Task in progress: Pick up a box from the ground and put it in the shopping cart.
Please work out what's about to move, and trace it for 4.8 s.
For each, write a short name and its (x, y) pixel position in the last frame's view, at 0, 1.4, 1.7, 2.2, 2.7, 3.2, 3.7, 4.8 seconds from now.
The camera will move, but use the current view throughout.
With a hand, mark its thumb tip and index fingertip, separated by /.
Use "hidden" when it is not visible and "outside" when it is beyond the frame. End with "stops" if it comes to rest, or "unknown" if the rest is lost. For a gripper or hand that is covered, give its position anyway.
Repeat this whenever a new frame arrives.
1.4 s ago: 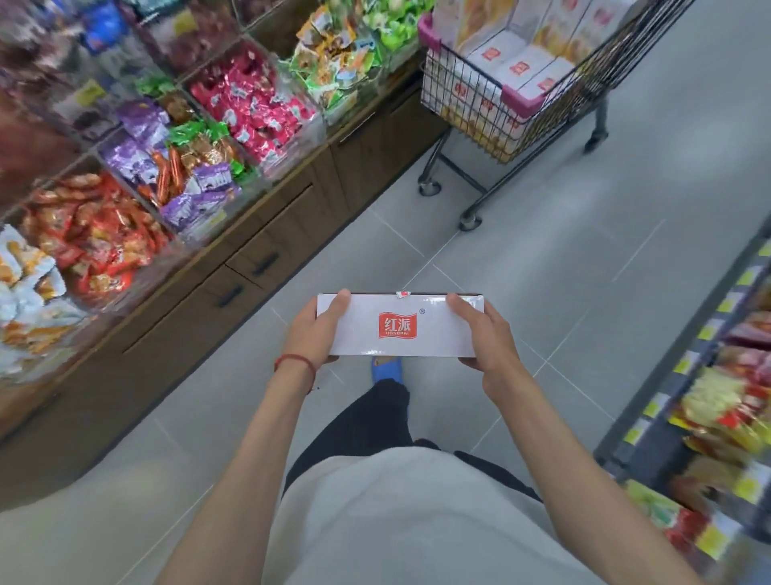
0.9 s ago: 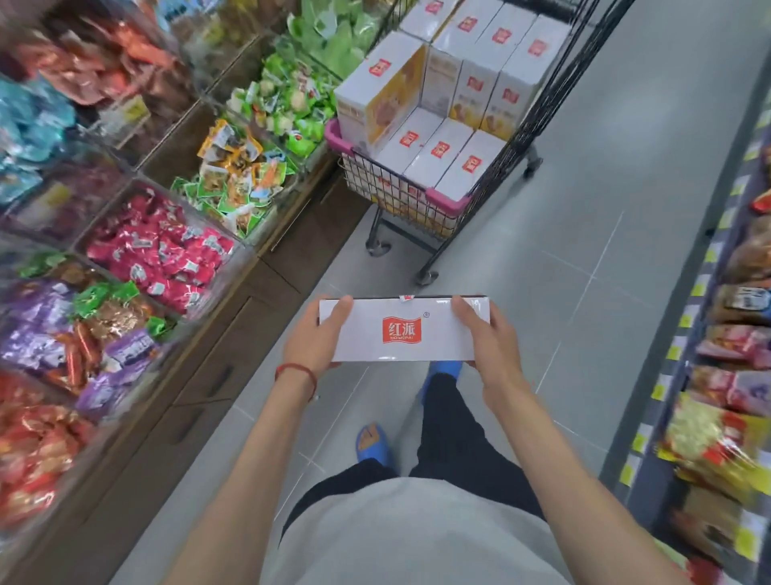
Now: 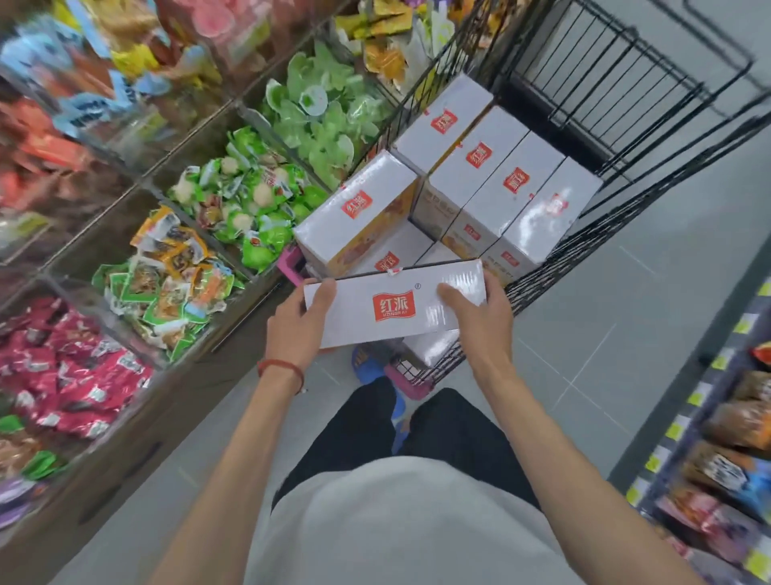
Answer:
white and yellow snack box: (394, 304) (390, 246) (393, 245) (393, 240) (394, 240) (394, 240) hidden hidden
left hand: (331, 273)/(335, 281) (354, 256)/(346, 259) (355, 256)/(348, 260) (351, 272)/(339, 271) (373, 363)/(363, 355) outside outside outside
right hand: (442, 286)/(465, 267) (422, 219)/(419, 190) (424, 239)/(428, 214) (402, 263)/(412, 226) (425, 319)/(409, 304) (384, 573)/(359, 560) outside outside

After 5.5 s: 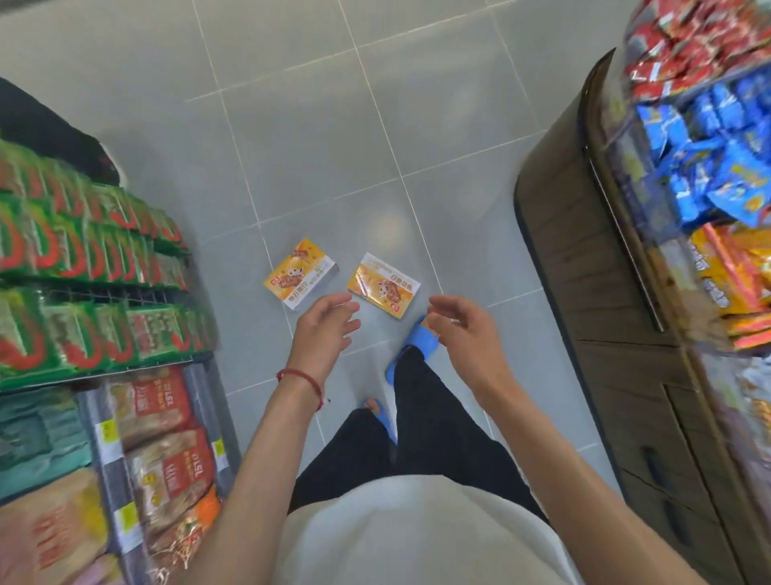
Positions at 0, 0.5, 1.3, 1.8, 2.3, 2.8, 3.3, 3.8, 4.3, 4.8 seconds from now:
white and yellow snack box: (384, 286) (384, 286) (384, 286) (383, 289) (381, 291) (387, 288) (406, 288) (464, 298) (507, 402) outside
left hand: (353, 304)/(357, 296) (366, 256)/(371, 255) (364, 275)/(359, 285) (376, 253)/(370, 262) (371, 250)/(367, 263) (373, 248)/(363, 257) (389, 248)/(389, 247) (449, 243)/(443, 236) (521, 343)/(535, 355) outside/(635, 578)
right hand: (434, 319)/(429, 299) (429, 263)/(424, 253) (410, 290)/(416, 290) (415, 273)/(411, 286) (408, 274)/(408, 284) (411, 272)/(417, 280) (452, 270)/(454, 295) (515, 324)/(517, 320) (540, 467)/(552, 460) outside

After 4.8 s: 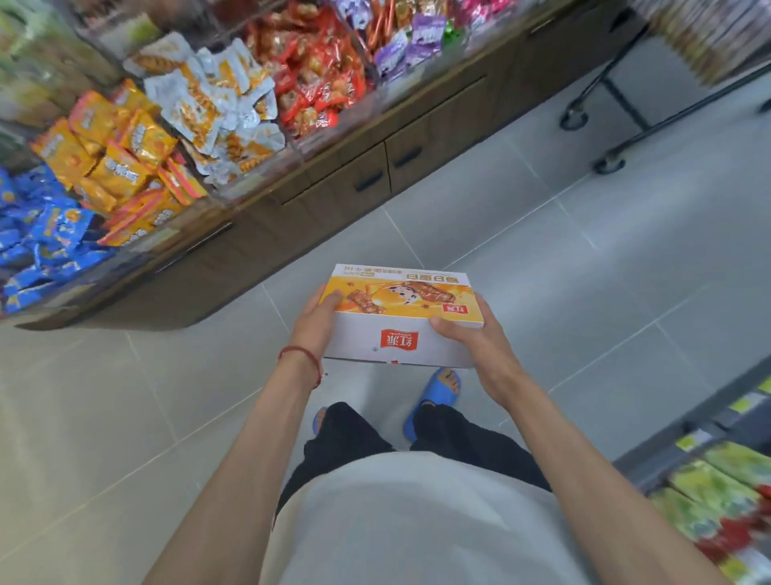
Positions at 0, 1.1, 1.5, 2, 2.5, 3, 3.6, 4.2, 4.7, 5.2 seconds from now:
white and yellow snack box: (401, 314) (711, 82) outside outside outside outside outside outside outside outside
left hand: (339, 293)/(343, 285) (703, 34)/(687, 18) outside outside outside outside outside outside outside outside
right hand: (430, 321)/(447, 294) outside outside outside outside outside outside outside outside outside

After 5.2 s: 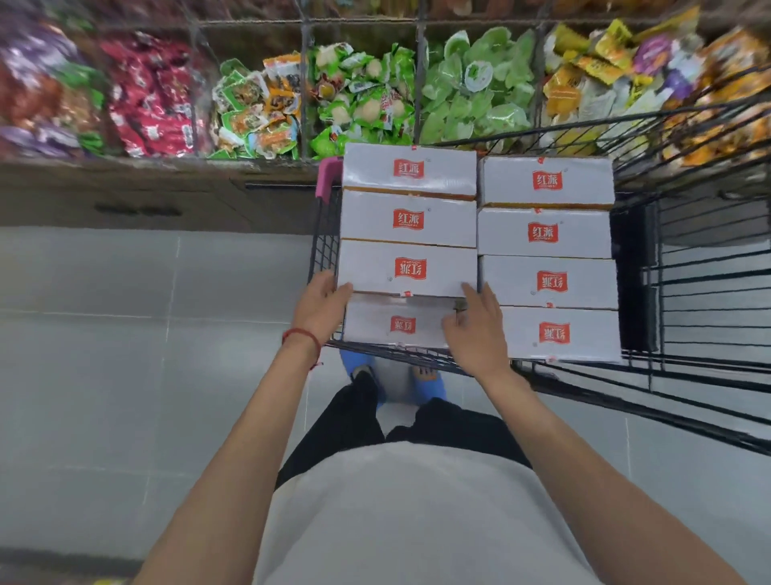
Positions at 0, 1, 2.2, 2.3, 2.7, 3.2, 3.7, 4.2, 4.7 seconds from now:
left hand: (350, 285)/(350, 276) (14, 539)/(23, 518) outside outside outside outside outside outside outside
right hand: (449, 315)/(466, 284) (74, 470)/(60, 461) outside outside outside outside outside outside outside

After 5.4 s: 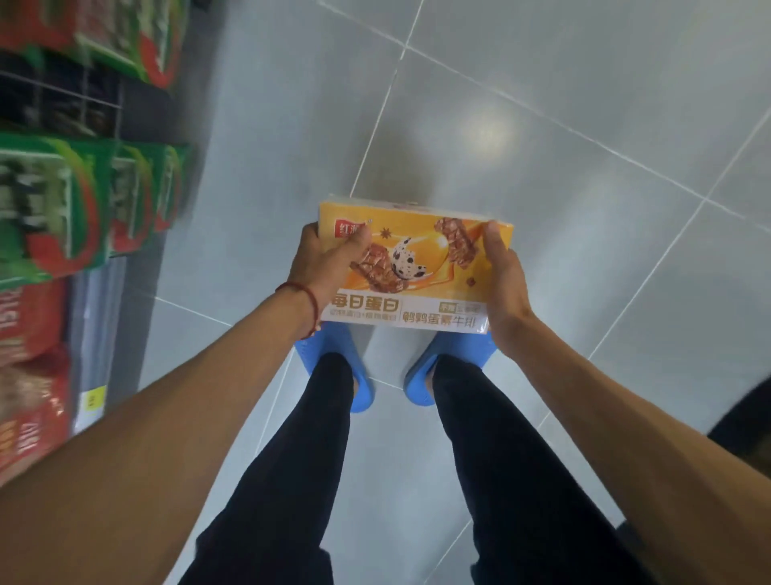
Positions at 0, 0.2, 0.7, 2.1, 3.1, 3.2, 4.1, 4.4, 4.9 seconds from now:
white and yellow snack box: (412, 265) (429, 311) outside hidden outside outside outside outside outside
left hand: (368, 224)/(345, 229) (371, 273)/(336, 266) unknown
right hand: (486, 219)/(458, 248) (573, 246)/(501, 275) unknown

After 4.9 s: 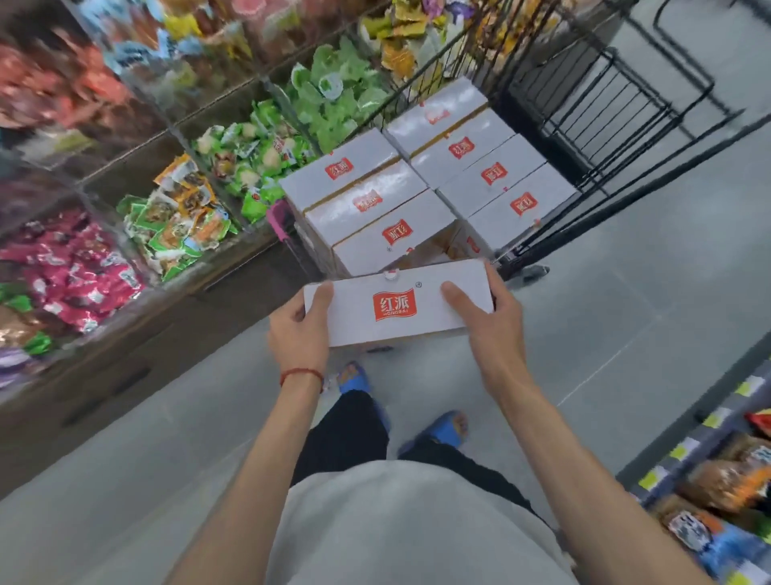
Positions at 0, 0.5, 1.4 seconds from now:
white and yellow snack box: (398, 305) (409, 269) (435, 264)
left hand: (323, 286)/(333, 291) (338, 268)/(346, 283) (406, 274)/(379, 272)
right hand: (446, 284)/(468, 259) (446, 237)/(454, 213) (468, 251)/(461, 231)

